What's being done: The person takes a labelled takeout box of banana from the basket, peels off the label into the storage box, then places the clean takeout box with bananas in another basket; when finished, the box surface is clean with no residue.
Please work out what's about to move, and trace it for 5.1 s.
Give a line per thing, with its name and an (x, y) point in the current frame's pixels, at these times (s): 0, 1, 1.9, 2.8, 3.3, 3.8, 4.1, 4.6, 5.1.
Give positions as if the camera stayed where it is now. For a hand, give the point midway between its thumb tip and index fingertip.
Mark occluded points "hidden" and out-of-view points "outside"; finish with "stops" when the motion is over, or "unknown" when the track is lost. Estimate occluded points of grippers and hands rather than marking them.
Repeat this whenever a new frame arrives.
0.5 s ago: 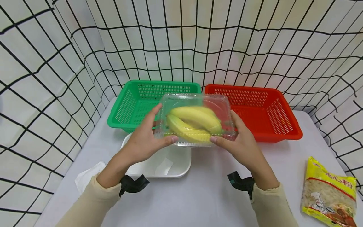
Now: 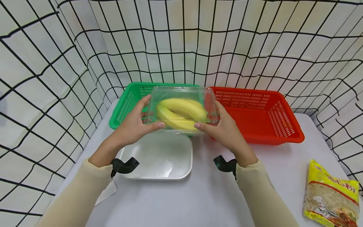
clear takeout box with bananas: (181, 110) (168, 106) (162, 111) stops
left hand: (151, 108) (141, 101) (138, 108) stops
right hand: (196, 110) (180, 103) (173, 109) (173, 113) (173, 113) (173, 112) (173, 110) (165, 105) (165, 106)

